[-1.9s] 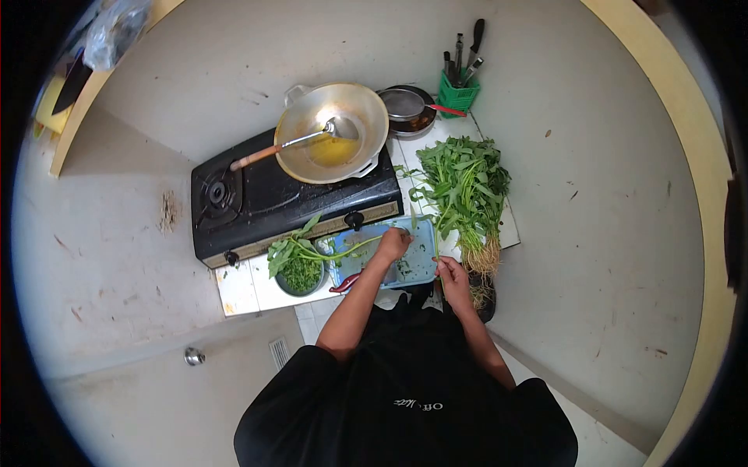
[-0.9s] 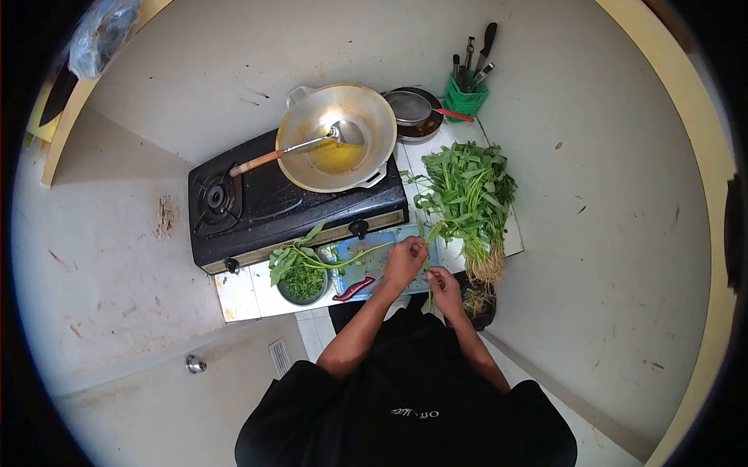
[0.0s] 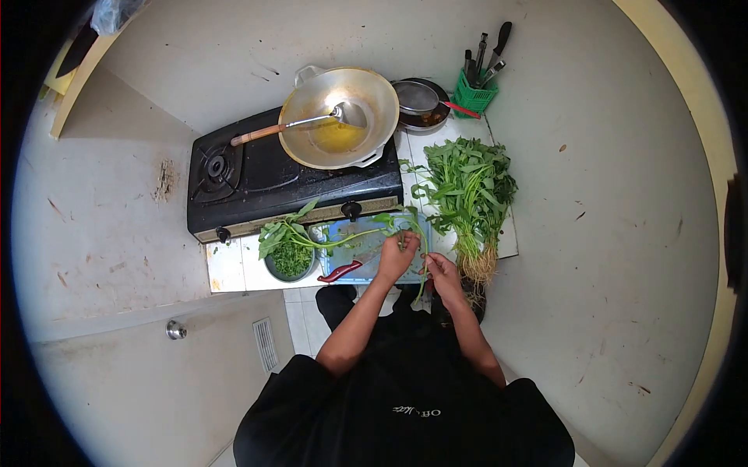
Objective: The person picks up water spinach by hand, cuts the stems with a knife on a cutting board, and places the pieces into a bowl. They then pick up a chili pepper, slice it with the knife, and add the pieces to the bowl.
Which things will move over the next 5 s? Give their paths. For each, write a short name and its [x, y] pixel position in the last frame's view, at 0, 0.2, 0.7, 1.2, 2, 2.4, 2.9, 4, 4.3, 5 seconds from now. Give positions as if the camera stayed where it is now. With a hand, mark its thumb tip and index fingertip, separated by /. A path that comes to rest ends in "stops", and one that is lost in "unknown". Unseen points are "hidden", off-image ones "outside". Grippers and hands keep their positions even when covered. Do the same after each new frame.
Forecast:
water spinach stalk: [422, 243] [424, 246] [434, 242] [422, 246] [418, 249] [408, 247] [405, 242] [432, 244] [424, 245] [417, 250]
left hand: [416, 235]/[415, 237] [404, 230]/[407, 232] [428, 250]/[426, 255] [413, 228]/[412, 233] [405, 227]/[399, 220] [411, 225]/[406, 230] [402, 217]/[397, 227] [421, 238]/[418, 230] [418, 235]/[417, 230] [400, 231]/[396, 229]
right hand: [426, 256]/[421, 254] [429, 262]/[424, 261] [434, 256]/[435, 254] [425, 262]/[428, 259] [417, 267]/[422, 266] [410, 270]/[416, 267] [406, 259]/[401, 260] [434, 261]/[424, 259] [425, 261]/[414, 261] [418, 263]/[411, 266]

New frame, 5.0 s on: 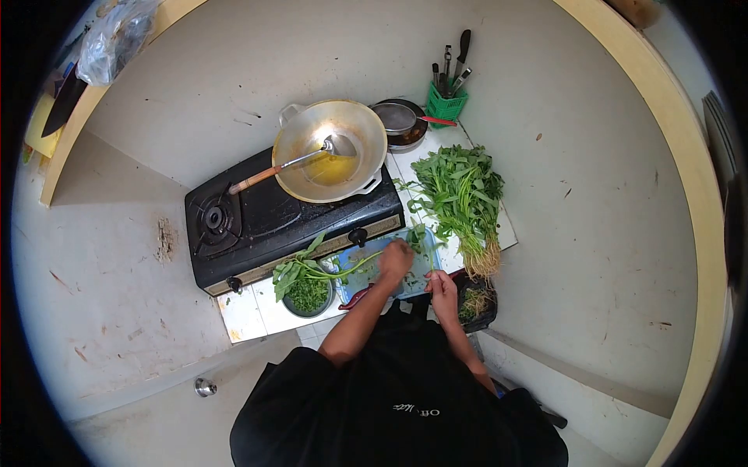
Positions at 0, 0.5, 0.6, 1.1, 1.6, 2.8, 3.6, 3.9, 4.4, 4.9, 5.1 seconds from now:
water spinach stalk: [429, 259] [433, 258] [430, 257] [423, 260] [421, 269] [427, 272] [428, 275] [426, 278] [432, 266] [443, 278] [444, 274]
left hand: [407, 246]/[403, 245] [408, 239]/[407, 240] [414, 235]/[412, 238] [411, 232]/[412, 234] [405, 234]/[402, 236] [396, 229]/[391, 236] [415, 238]/[409, 248] [422, 239]/[424, 249] [417, 222]/[413, 232] [403, 222]/[400, 229] [414, 235]/[407, 240]
right hand: [433, 271]/[427, 275] [437, 272]/[432, 270] [435, 272]/[430, 271] [429, 278]/[425, 276] [436, 285]/[433, 282] [442, 294]/[441, 289] [445, 296]/[442, 286] [444, 295]/[441, 287] [448, 290]/[445, 283] [459, 301]/[458, 295] [463, 296]/[459, 290]

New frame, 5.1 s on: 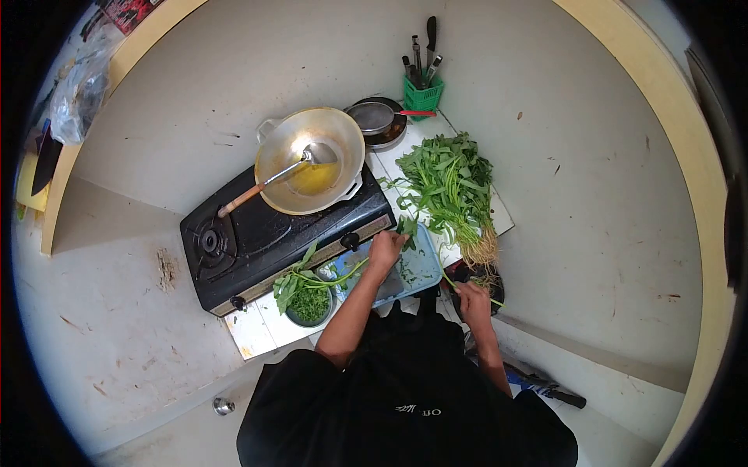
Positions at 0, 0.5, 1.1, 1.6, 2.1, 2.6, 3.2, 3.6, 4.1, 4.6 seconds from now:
water spinach stalk: [439, 269] [424, 275] [419, 277] [416, 281] [415, 285] [423, 274] [438, 278] [418, 274] [352, 268] [331, 282]
trimmed water spinach stalks: [321, 281] [321, 281] [321, 281] [321, 281] [321, 281] [321, 281] [321, 281] [321, 281] [308, 276] [304, 281]
left hand: [405, 233]/[399, 239] [429, 238]/[423, 245] [419, 241]/[411, 250] [423, 251]/[416, 252] [416, 254]/[413, 256] [407, 233]/[409, 234] [408, 237]/[405, 239] [398, 244]/[395, 256] [328, 263]/[334, 272] [298, 281]/[301, 277]
right hand: [461, 288]/[456, 283] [445, 288]/[440, 282] [443, 288]/[437, 283] [444, 293]/[438, 287] [441, 296]/[434, 290] [439, 298]/[435, 291] [451, 298]/[450, 293] [432, 289]/[429, 283] [377, 265]/[362, 258] [344, 282]/[338, 273]

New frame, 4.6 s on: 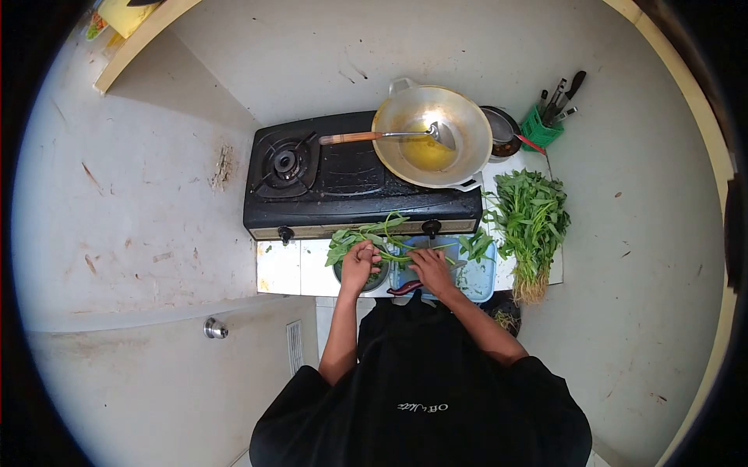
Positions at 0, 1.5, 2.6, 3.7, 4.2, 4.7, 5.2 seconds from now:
water spinach stalk: [393, 257] [375, 228] [378, 240] stops
water spinach stalk: hidden hidden [534, 278] [512, 273] [507, 269] [512, 274] [515, 281]
trimmed water spinach stalks: [366, 244] [365, 227] [380, 252] stops
left hand: [370, 243]/[371, 239] [357, 240]/[354, 233] [515, 274]/[513, 270] [516, 258]/[518, 268] [512, 262]/[508, 265] [511, 265]/[504, 268] [477, 251]/[477, 258]
right hand: [411, 264]/[410, 252] [407, 244]/[398, 243] [530, 290]/[531, 286] [509, 290]/[507, 284] [503, 280]/[501, 276] [509, 284]/[509, 282] [509, 296]/[508, 294]

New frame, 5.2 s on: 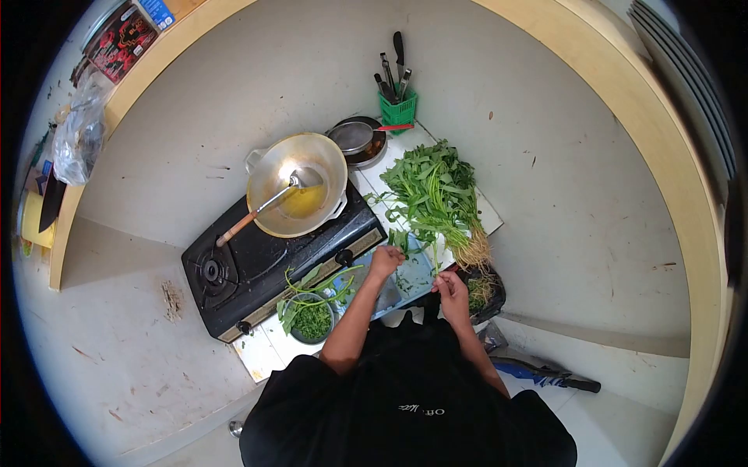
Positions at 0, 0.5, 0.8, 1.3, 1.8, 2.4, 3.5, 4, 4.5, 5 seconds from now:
water spinach stalk: [435, 259] [429, 253] [425, 255] [420, 259] [424, 261] [417, 258] [431, 257] [419, 260] [415, 261] [430, 260]
left hand: [396, 252]/[399, 257] [422, 249]/[435, 258] [420, 252]/[427, 257] [400, 252]/[406, 252] [403, 257]/[402, 255] [418, 248]/[422, 255] [410, 251]/[408, 265] [412, 237]/[414, 245] [382, 223]/[388, 229] [402, 248]/[404, 257]
right hand: [437, 276]/[436, 274] [436, 264]/[433, 262] [430, 271]/[426, 270] [429, 277]/[424, 277] [428, 280]/[427, 277] [422, 276]/[419, 275] [432, 273]/[429, 273] [425, 275]/[425, 274] [424, 274]/[424, 273] [434, 272]/[428, 274]

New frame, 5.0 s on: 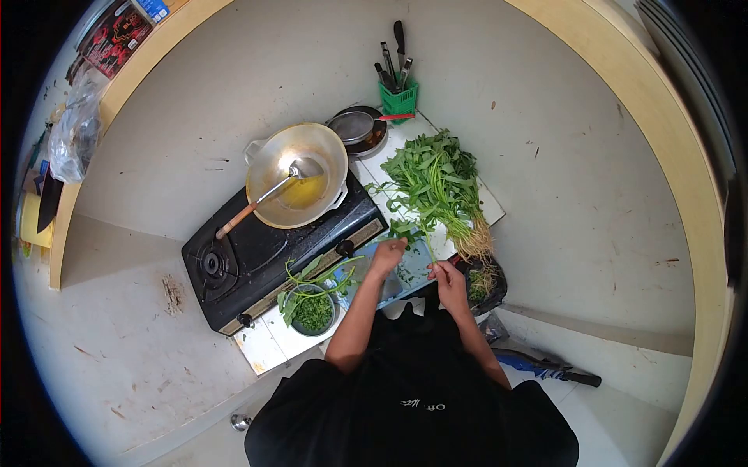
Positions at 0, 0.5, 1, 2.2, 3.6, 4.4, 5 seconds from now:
water spinach stalk: [431, 251] [428, 251] [421, 254] [424, 254] [406, 264] [345, 286] [322, 311]
left hand: [403, 239]/[405, 248] [416, 231]/[423, 234] [393, 217]/[399, 222] [388, 223]/[391, 229] [391, 204]/[388, 215] [349, 284]/[356, 279] [292, 316]/[303, 316]
right hand: [435, 263]/[430, 265] [436, 266]/[429, 268] [433, 268]/[429, 269] [436, 271]/[432, 272] [422, 280]/[421, 277] [365, 284]/[361, 279] [325, 279]/[322, 275]

